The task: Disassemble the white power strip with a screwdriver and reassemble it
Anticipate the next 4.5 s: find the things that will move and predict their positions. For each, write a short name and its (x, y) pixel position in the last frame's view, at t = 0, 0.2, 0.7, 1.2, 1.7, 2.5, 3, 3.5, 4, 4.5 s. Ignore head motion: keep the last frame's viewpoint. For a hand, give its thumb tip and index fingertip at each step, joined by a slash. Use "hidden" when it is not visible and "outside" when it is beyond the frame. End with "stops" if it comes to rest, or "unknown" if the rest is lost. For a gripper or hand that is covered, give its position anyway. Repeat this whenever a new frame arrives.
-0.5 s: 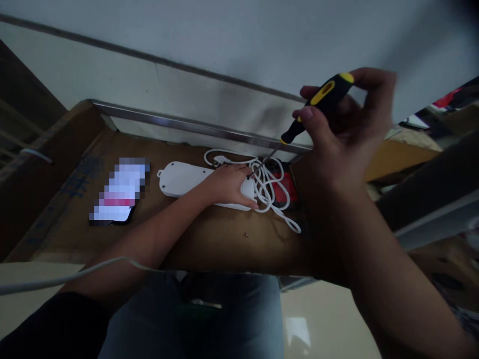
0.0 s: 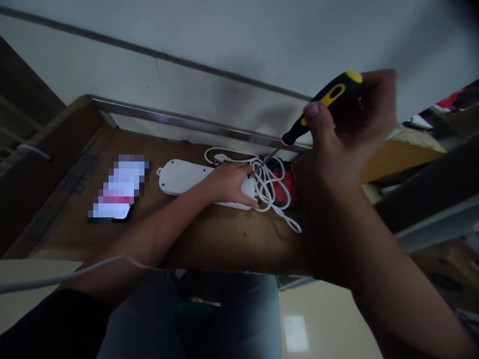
right hand: (304, 109)/(330, 99) (305, 110)/(336, 88) (302, 110)/(335, 71) (305, 116)/(345, 72) (312, 103)/(335, 69) (299, 115)/(342, 69) (318, 119)/(345, 60) (309, 114)/(351, 61) (303, 118)/(341, 65) (311, 123)/(348, 63)

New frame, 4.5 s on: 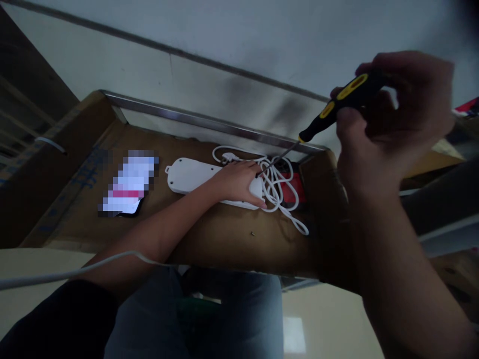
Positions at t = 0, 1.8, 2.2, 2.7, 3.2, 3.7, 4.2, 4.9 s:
black and yellow screwdriver: (323, 119) (332, 115) (339, 111) (343, 113) (350, 107) (343, 115) (330, 115) (318, 115)
left hand: (263, 209)/(260, 178) (262, 209)/(260, 177) (243, 213)/(247, 177) (243, 214)/(248, 177) (240, 213)/(248, 177) (242, 213)/(248, 177) (265, 175)/(268, 167) (269, 169)/(271, 167)
right hand: (333, 122)/(379, 60) (333, 119)/(395, 60) (328, 121)/(399, 69) (314, 123)/(389, 64) (342, 119)/(447, 50) (321, 120)/(386, 85) unknown

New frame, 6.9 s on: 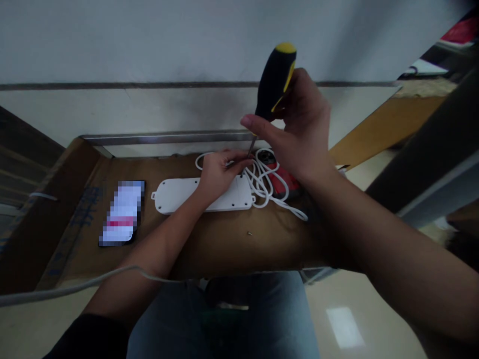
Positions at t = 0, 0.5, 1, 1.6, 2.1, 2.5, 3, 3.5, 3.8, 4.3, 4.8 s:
black and yellow screwdriver: (266, 105) (266, 101) (263, 101) (267, 99) (268, 98) (271, 98) (271, 97) (271, 99) (270, 98) (277, 100) (280, 99)
left hand: (252, 160)/(252, 157) (251, 162)/(249, 158) (250, 164)/(247, 162) (251, 163)/(246, 161) (244, 166)/(246, 164) (246, 166)/(245, 165) (248, 166)/(248, 164) (250, 167)/(244, 167) (247, 166)/(248, 164) (241, 170)/(244, 170) (229, 176)/(240, 173)
right hand: (241, 124)/(264, 99) (245, 122)/(271, 83) (247, 121)/(270, 92) (250, 115)/(267, 97) (259, 116)/(268, 96) (252, 115)/(270, 97) (263, 116)/(270, 107) (252, 121)/(283, 97) (259, 116)/(270, 95) (259, 112)/(269, 108) (262, 110)/(270, 107)

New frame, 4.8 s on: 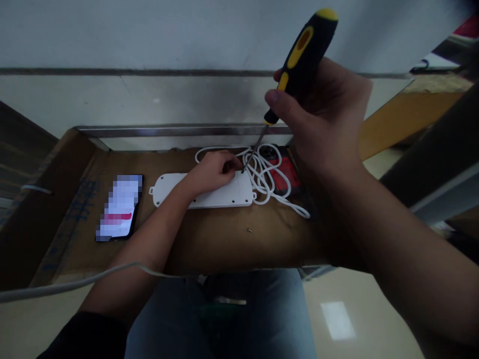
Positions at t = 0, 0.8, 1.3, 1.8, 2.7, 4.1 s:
black and yellow screwdriver: (287, 86) (301, 78) (302, 78) (314, 86) (257, 142) (242, 151)
left hand: (229, 171)/(241, 168) (241, 175)/(242, 172) (241, 174)/(241, 173) (232, 171)/(233, 172) (243, 238)/(247, 231) (255, 168)/(268, 153)
right hand: (267, 99)/(275, 95) (280, 82)/(289, 91) (283, 83)/(289, 93) (299, 73)/(309, 91) (240, 147)/(251, 130) (243, 146)/(256, 84)

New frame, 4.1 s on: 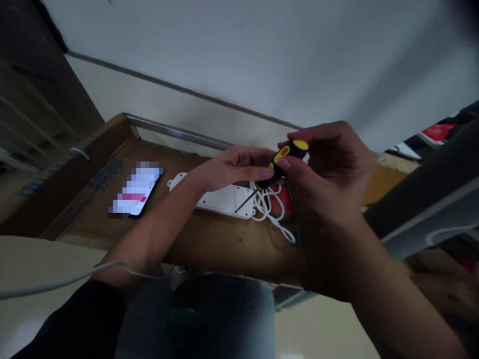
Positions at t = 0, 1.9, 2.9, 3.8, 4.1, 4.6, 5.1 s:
black and yellow screwdriver: (272, 173) (277, 178) (281, 173) (286, 176) (283, 170) (279, 167) (283, 169)
left hand: (282, 185)/(285, 178) (276, 206)/(279, 187) (279, 202)/(283, 183) (280, 193)/(282, 186) (279, 192)/(284, 184) (278, 189)/(269, 187) (277, 187)/(277, 185)

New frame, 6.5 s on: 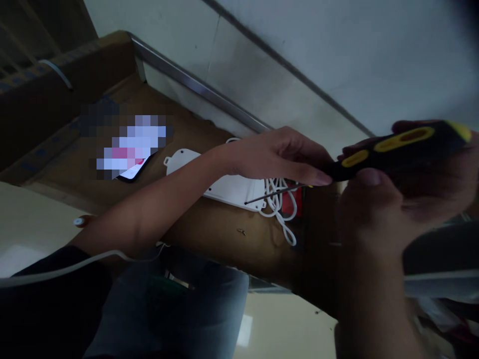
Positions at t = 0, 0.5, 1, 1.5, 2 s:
black and yellow screwdriver: (355, 163) (353, 159) (357, 170) (359, 169) (361, 170)
left hand: (334, 185)/(329, 186) (329, 186)/(327, 189) (318, 184)/(323, 189) (322, 191)/(327, 184) (319, 189)/(329, 188)
right hand: (350, 185)/(407, 133) (354, 191)/(417, 134) (352, 188)/(402, 122) (357, 186)/(401, 124) (352, 182)/(415, 123)

